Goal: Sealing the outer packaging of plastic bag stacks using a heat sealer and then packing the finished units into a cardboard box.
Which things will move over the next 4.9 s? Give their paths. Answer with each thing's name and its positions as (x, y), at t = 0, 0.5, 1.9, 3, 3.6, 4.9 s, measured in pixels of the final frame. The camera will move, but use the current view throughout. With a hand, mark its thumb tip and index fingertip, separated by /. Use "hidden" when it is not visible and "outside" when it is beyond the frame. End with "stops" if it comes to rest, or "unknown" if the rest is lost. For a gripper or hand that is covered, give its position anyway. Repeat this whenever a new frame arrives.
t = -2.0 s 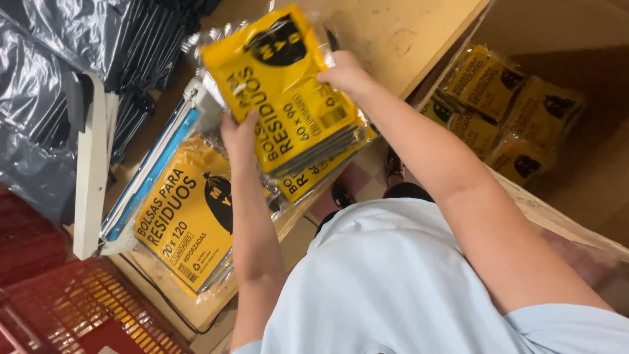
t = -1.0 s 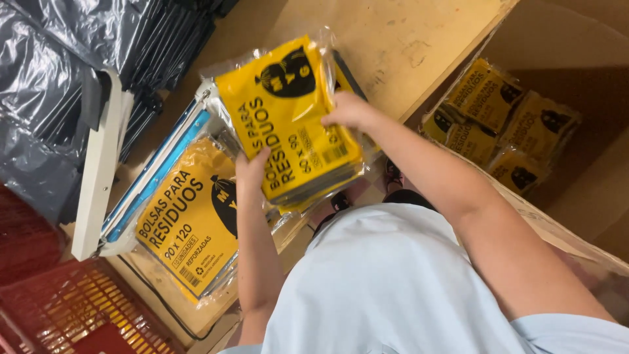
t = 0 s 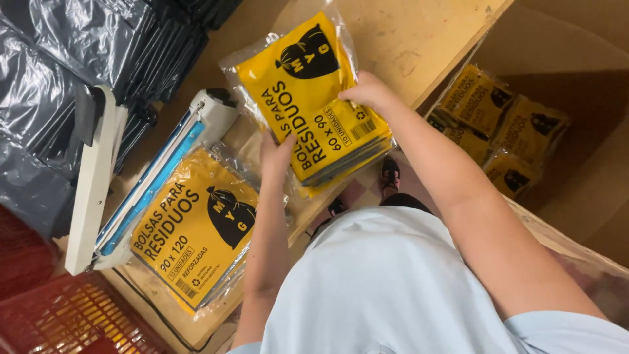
stack of yellow 60x90 bag packs: (310, 101) (306, 102) (306, 103) (336, 52) (335, 96) (324, 98)
left hand: (301, 132)/(278, 128) (274, 139)/(265, 135) (265, 121)/(275, 123) (292, 3)/(287, 34) (281, 98)/(282, 108) (344, 136)/(309, 114)
right hand: (328, 105)/(345, 85) (340, 93)/(353, 73) (341, 100)/(349, 101) (373, 62)/(330, 68) (360, 79)/(369, 86) (355, 110)/(377, 74)

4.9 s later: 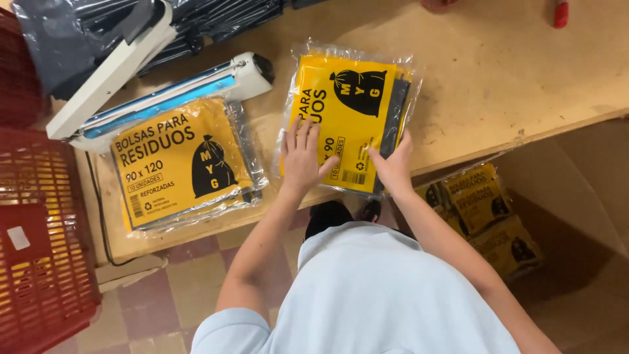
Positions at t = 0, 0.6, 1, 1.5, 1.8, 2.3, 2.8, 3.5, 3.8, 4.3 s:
stack of yellow 60x90 bag packs: (346, 123) (339, 106) (333, 97) (337, 111) (324, 127) (239, 189) (364, 147) (399, 77) (399, 77) hidden
left hand: (347, 162)/(329, 127) (368, 133)/(370, 97) (367, 136)/(369, 96) (357, 130)/(355, 100) (308, 130)/(287, 117) (247, 197)/(244, 187) (356, 168)/(349, 158) (370, 141)/(366, 132) (362, 174)/(363, 163) (262, 230)/(264, 224)
right hand: (367, 147)/(403, 129) (375, 133)/(406, 116) (373, 130)/(402, 117) (373, 130)/(403, 121) (343, 140)/(369, 144) (284, 200)/(308, 184) (380, 174)/(392, 171) (431, 174)/(443, 163) (398, 190)/(404, 178) (340, 181)/(339, 172)

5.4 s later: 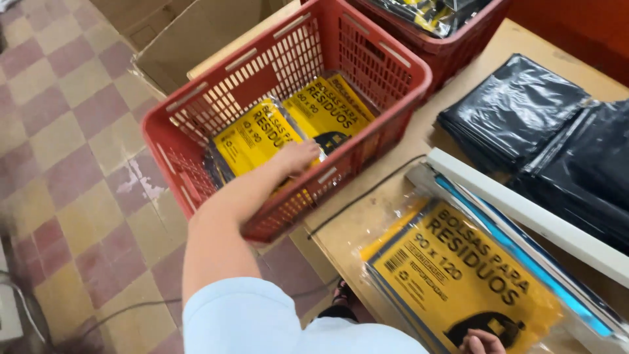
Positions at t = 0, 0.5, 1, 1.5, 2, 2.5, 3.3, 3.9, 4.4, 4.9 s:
white heat sealer with hinged arm: (536, 216) (536, 216) (536, 216) (536, 216) (536, 216) (536, 216) (536, 216) (554, 240) (514, 241) (513, 242)
yellow 60x90 bag pack: (254, 141) (257, 147) (273, 150) (317, 55) (441, 300) (454, 322) (464, 294) (457, 289) (461, 292) (462, 289)
left hand: (305, 164)/(316, 155) (295, 168)/(313, 168) (298, 135)/(302, 136) (280, 22)/(275, 13) (431, 238)/(428, 218) (436, 235)/(428, 232) (451, 203)/(446, 205) (451, 202)/(447, 204) (457, 211)/(448, 211) (459, 234)/(442, 231)

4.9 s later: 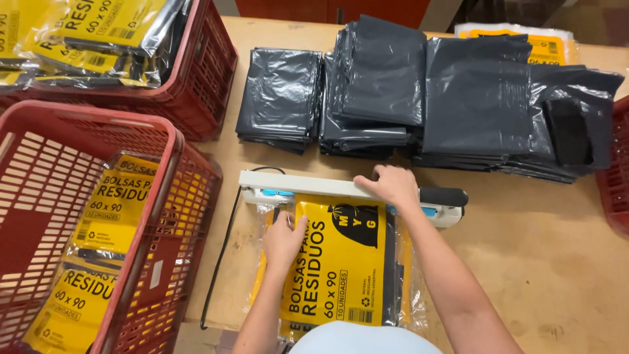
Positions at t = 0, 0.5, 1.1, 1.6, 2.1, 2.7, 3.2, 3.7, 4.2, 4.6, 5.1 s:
white heat sealer with hinged arm: (352, 189) (351, 188) (351, 189) (353, 190) (366, 180) stops
yellow 60x90 bag pack: (336, 262) (342, 259) (338, 260) (341, 264) (345, 259) (376, 255) (479, 279) (499, 306) (505, 303) stops
yellow 60x90 bag pack: (335, 330) (335, 330) (335, 330) (335, 330) (335, 330) (335, 330) (335, 330) (335, 330) (342, 269) (343, 273) (340, 253)
left hand: (307, 218)/(298, 224) (308, 221)/(299, 226) (308, 222)/(300, 227) (316, 227)/(301, 228) (312, 234)/(309, 232) (347, 252)/(344, 234) (496, 307)/(493, 299) (430, 256)/(430, 248) (298, 216)/(290, 213) (298, 220)/(287, 214) (289, 197)/(290, 199)
right hand: (353, 180)/(375, 187) (355, 177)/(375, 182) (355, 177)/(375, 182) (354, 180)/(375, 189) (382, 193)/(386, 196) (426, 262)/(423, 263) (490, 297)/(479, 288) (529, 350)/(528, 349) (395, 235)/(402, 229) (391, 225)/(394, 223) (394, 204)/(401, 204)

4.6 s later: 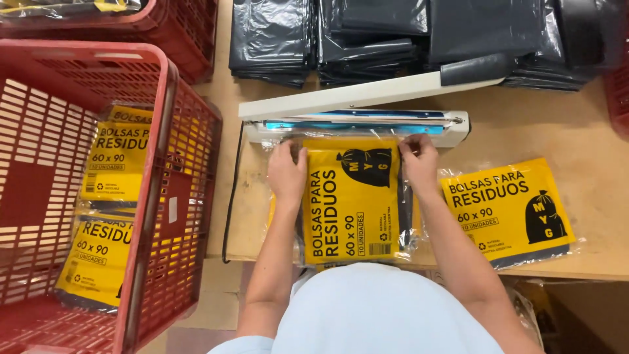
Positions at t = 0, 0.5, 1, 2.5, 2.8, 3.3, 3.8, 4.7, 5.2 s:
white heat sealer with hinged arm: (374, 92) (374, 92) (372, 95) (360, 114) (360, 116) (381, 94) stops
yellow 60x90 bag pack: (354, 201) (349, 184) (348, 184) (348, 182) (349, 185) (363, 185) (533, 241) (504, 215) (514, 215)
yellow 60x90 bag pack: hidden (352, 254) (352, 254) (352, 254) (352, 254) (352, 254) (352, 254) (352, 212) (351, 217)
left hand: (305, 149)/(294, 145) (294, 128)/(295, 132) (291, 125)/(295, 130) (318, 150)/(309, 154) (316, 149)/(309, 155) (320, 153)/(322, 153) (581, 239)/(576, 234) (348, 172)/(342, 166) (305, 173)/(300, 171)
right hand: (399, 144)/(402, 142) (400, 126)/(407, 126) (361, 67)/(380, 73) (351, 102)/(377, 108) (352, 103)/(379, 108) (398, 97)/(403, 99) (484, 223)/(482, 208) (535, 249)/(559, 255) (398, 179)/(411, 170)

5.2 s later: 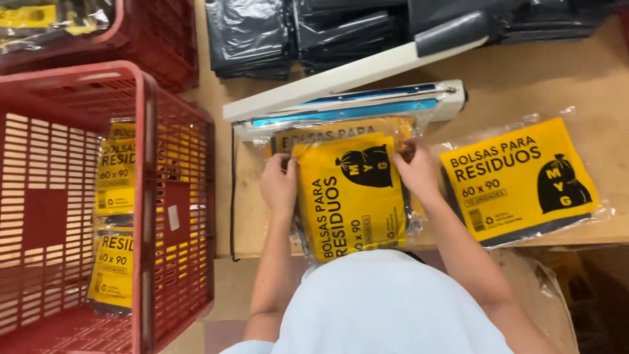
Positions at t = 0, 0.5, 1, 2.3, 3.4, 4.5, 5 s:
white heat sealer with hinged arm: (356, 74) (356, 74) (356, 74) (359, 73) (344, 97) stops
yellow 60x90 bag pack: (352, 199) (350, 197) (333, 185) (336, 168) stops
left hand: (295, 160)/(290, 159) (304, 168)/(288, 163) (275, 141)/(279, 143) (273, 126)/(277, 119) (298, 155)/(280, 154) (305, 150)/(294, 151) (313, 157)/(293, 154)
right hand: (392, 155)/(406, 144) (386, 151)/(398, 150) (379, 133)/(385, 130) (321, 60)/(341, 63) (321, 87)/(348, 90) (322, 89)/(350, 90) (325, 85)/(347, 84)

